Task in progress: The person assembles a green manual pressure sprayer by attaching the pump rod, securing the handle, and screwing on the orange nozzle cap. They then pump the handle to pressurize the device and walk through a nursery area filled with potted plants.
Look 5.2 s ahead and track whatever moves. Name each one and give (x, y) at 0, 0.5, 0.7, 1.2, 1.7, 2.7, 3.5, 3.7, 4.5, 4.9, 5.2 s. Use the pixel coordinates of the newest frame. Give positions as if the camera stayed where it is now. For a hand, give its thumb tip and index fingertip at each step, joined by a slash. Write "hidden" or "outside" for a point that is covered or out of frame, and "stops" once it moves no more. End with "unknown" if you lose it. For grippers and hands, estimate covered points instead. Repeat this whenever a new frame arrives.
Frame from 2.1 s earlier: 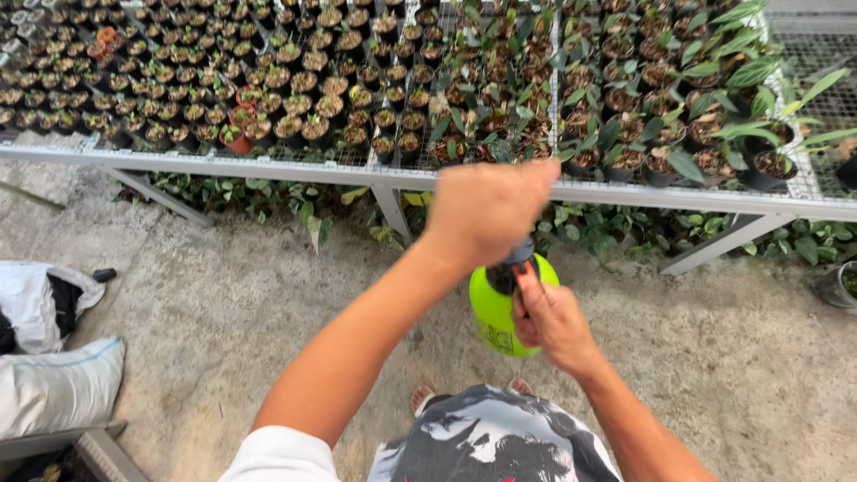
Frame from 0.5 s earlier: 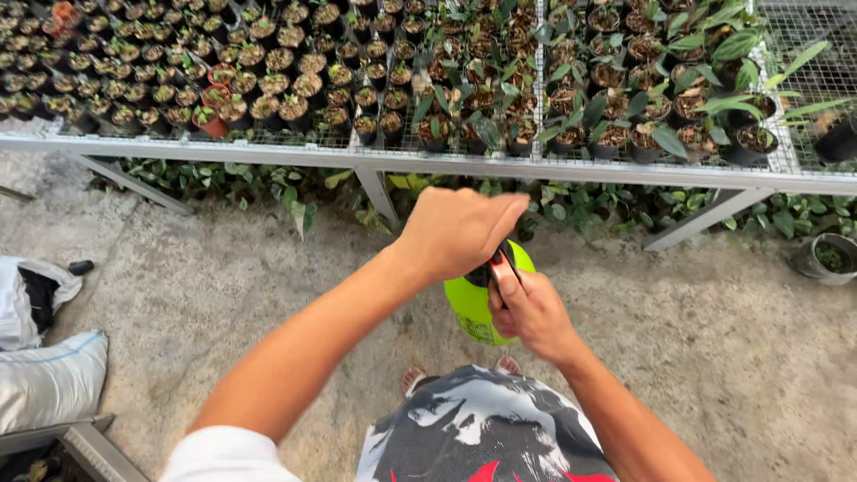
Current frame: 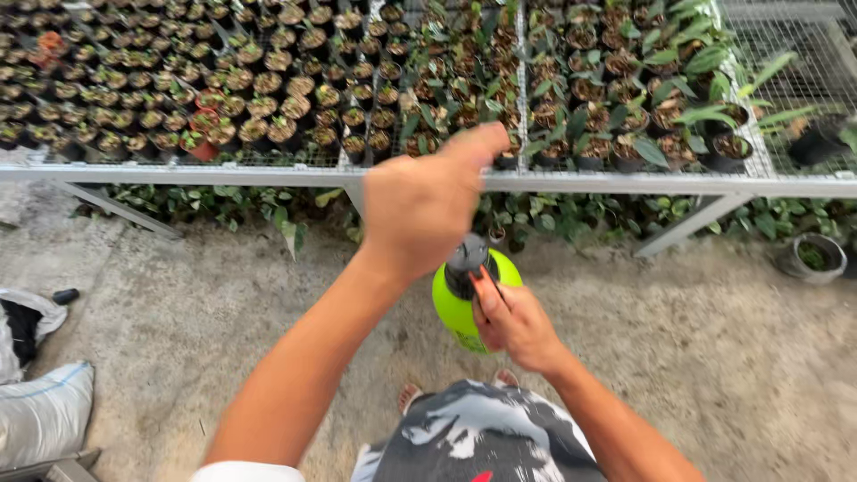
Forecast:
green pressure sprayer with orange pump: (473, 288) (466, 293) (467, 302) (473, 317) (469, 307) (464, 320) (477, 320) (469, 327) (451, 342) (459, 330) (459, 328)
left hand: (474, 170)/(489, 158) (476, 166)/(488, 153) (499, 214)/(488, 212) (503, 223)/(502, 216) (497, 190)/(506, 169) (486, 206)/(483, 224) (503, 247)/(497, 258) (489, 242)/(481, 257) (443, 315)/(446, 317) (463, 303)/(462, 297) (459, 310)/(462, 300)
right hand: (489, 293)/(488, 322) (493, 286)/(492, 321) (497, 283)/(492, 312) (511, 291)/(501, 318) (511, 293)/(500, 320) (496, 302)/(503, 344) (504, 302)/(510, 344) (498, 314)/(509, 356) (473, 364)/(484, 393) (483, 348)/(486, 353) (490, 344)/(490, 351)

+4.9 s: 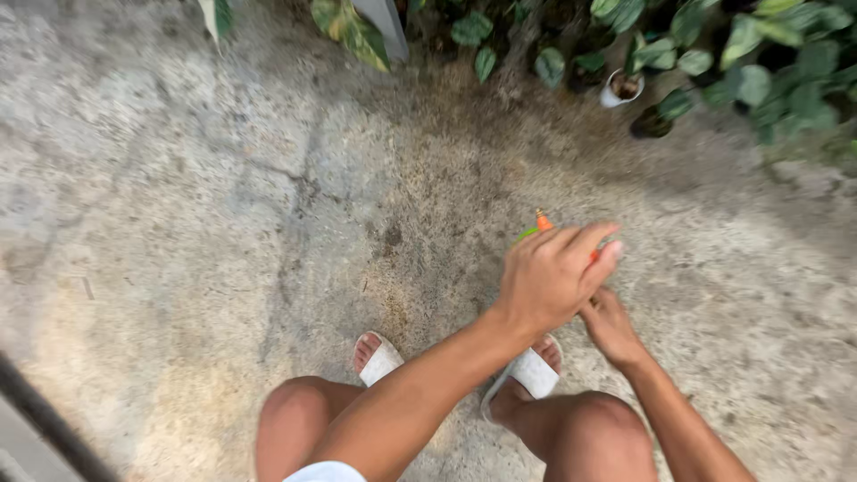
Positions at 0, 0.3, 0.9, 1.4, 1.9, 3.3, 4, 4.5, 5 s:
green pressure sprayer with orange pump: (552, 268) (532, 244) (524, 241) (523, 241) (524, 237) (516, 225) (516, 227) (517, 231) (514, 223)
left hand: (620, 249)/(614, 228) (566, 233)/(572, 211) (532, 200)/(534, 207) (537, 196)/(546, 197) (538, 190)/(548, 191) (547, 271)/(542, 253) (543, 270)/(540, 245) (539, 275)/(537, 254) (538, 268)/(534, 252)
right hand: (572, 294)/(566, 294) (569, 274)/(561, 279) (544, 260)/(576, 237) (543, 243)/(565, 250) (583, 238)/(598, 254) (543, 225)/(557, 232) (535, 218)/(552, 227) (568, 226)/(584, 238) (570, 216)/(583, 232)

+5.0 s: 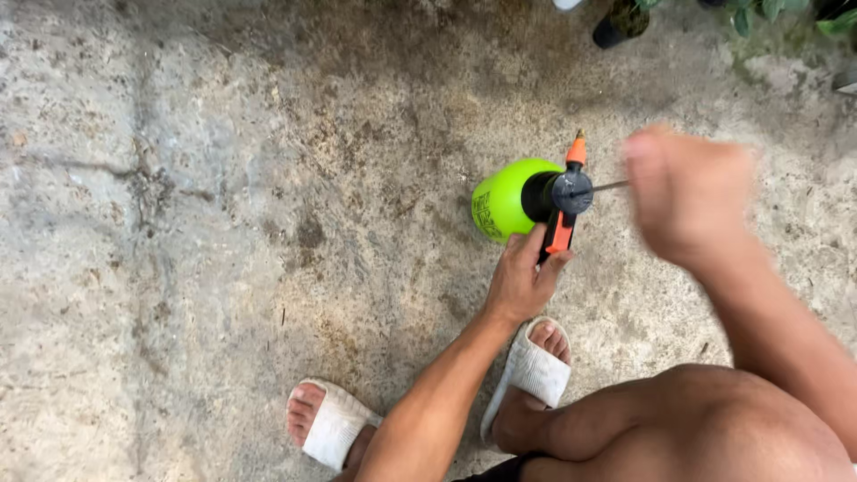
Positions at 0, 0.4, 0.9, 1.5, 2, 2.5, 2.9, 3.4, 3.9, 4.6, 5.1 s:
left hand: (569, 261)/(554, 241) (569, 254)/(551, 239) (567, 253)/(552, 234) (569, 258)/(554, 230) (562, 256)/(546, 232) (564, 244)/(557, 241) (554, 245)/(552, 238) (552, 252)/(549, 251) (558, 243)/(554, 244) stops
right hand: (627, 162)/(646, 186) (570, 175)/(583, 191) (588, 169)/(623, 184) (582, 172)/(607, 184) (601, 160)/(613, 175) (591, 172)/(621, 187) (618, 163)/(642, 187) (586, 179)/(606, 194) (596, 178)/(621, 189) (604, 186)/(639, 207) (588, 175)/(593, 180)

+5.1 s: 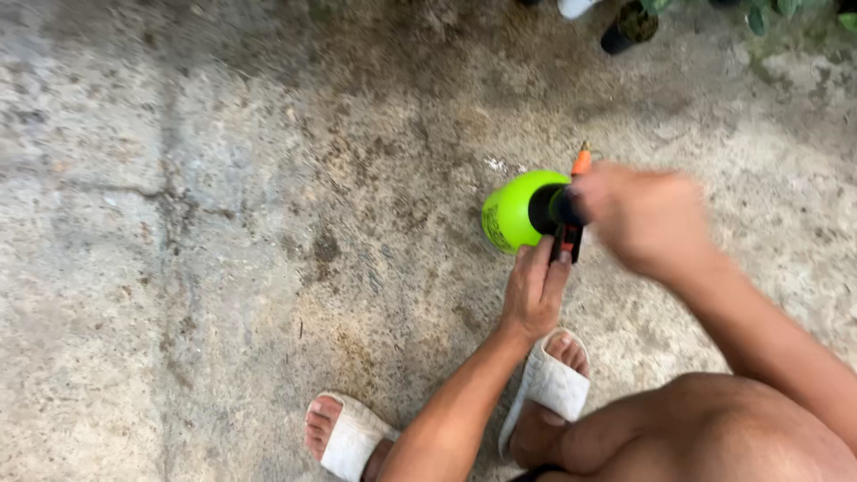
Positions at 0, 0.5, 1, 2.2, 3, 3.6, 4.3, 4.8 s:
left hand: (564, 256)/(561, 257) (578, 239)/(568, 261) (573, 240)/(562, 265) (574, 241)/(551, 253) (578, 245)/(557, 257) (585, 288)/(566, 240) (537, 162)/(548, 169) (542, 158)/(553, 167)
right hand: (586, 189)/(593, 193) (595, 195)/(622, 208) (600, 194)/(613, 207) (606, 179)/(627, 201) (595, 185)/(617, 207) (618, 189)/(618, 176) (584, 243)/(562, 271) (586, 244)/(565, 273)

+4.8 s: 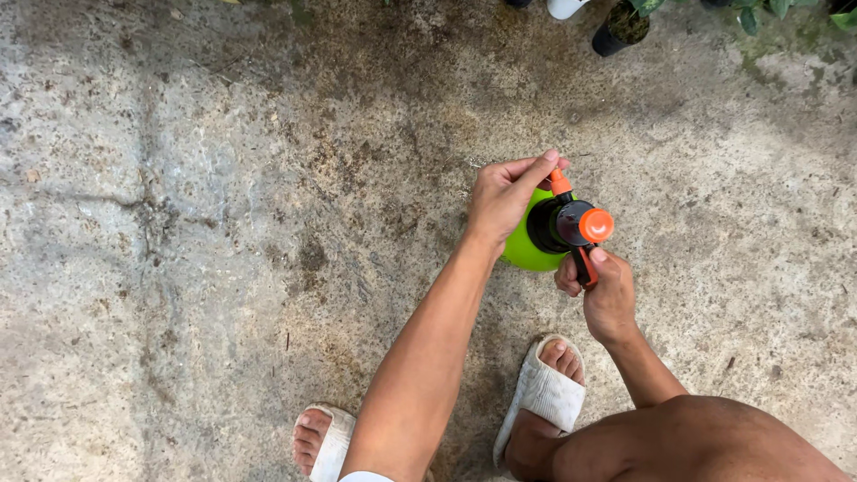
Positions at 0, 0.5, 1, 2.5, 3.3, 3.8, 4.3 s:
green pressure sprayer with orange pump: (546, 229) (544, 230) (554, 239) hidden (547, 188) (512, 164) (505, 165)
left hand: (551, 157)/(562, 166) (549, 165)/(566, 172) (543, 216)/(560, 199) (658, 95)/(633, 108) (673, 83)/(642, 46) (532, 220)/(475, 135) (534, 215)/(478, 135)
right hand: (599, 249)/(575, 279) (599, 253)/(571, 282) (612, 266)/(584, 296) (544, 206)/(522, 244) (499, 225)/(502, 222) (499, 195)/(558, 125) (517, 187)/(555, 152)

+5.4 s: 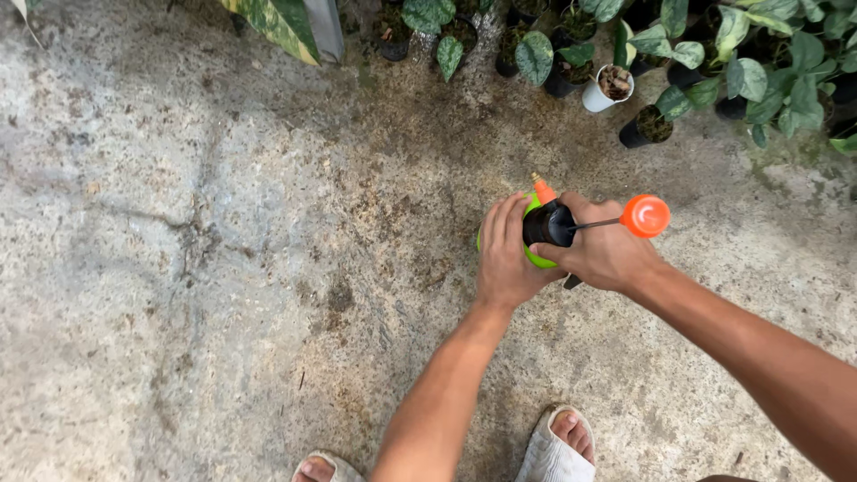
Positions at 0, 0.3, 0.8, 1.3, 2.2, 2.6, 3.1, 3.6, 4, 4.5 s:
green pressure sprayer with orange pump: (532, 230) (531, 232) (553, 236) (547, 240) (535, 235) (537, 219) (556, 218) (581, 228) (598, 246) (587, 266)
left hand: (568, 265)/(526, 198) (576, 256)/(524, 200) (547, 288)/(539, 191) (560, 287)/(529, 203) (564, 273)/(542, 202) (566, 254)/(553, 196) (592, 245)/(544, 175) (520, 250)/(492, 210) (498, 235)/(515, 203) (495, 239)/(530, 228)
right hand: (534, 253)/(554, 213) (538, 250)/(566, 212) (568, 253)/(587, 233) (561, 248)/(587, 233) (535, 242)/(583, 229) (541, 238)/(582, 227) (563, 226)/(605, 200) (627, 205)/(642, 214) (676, 224)/(693, 233) (627, 252)/(658, 252)

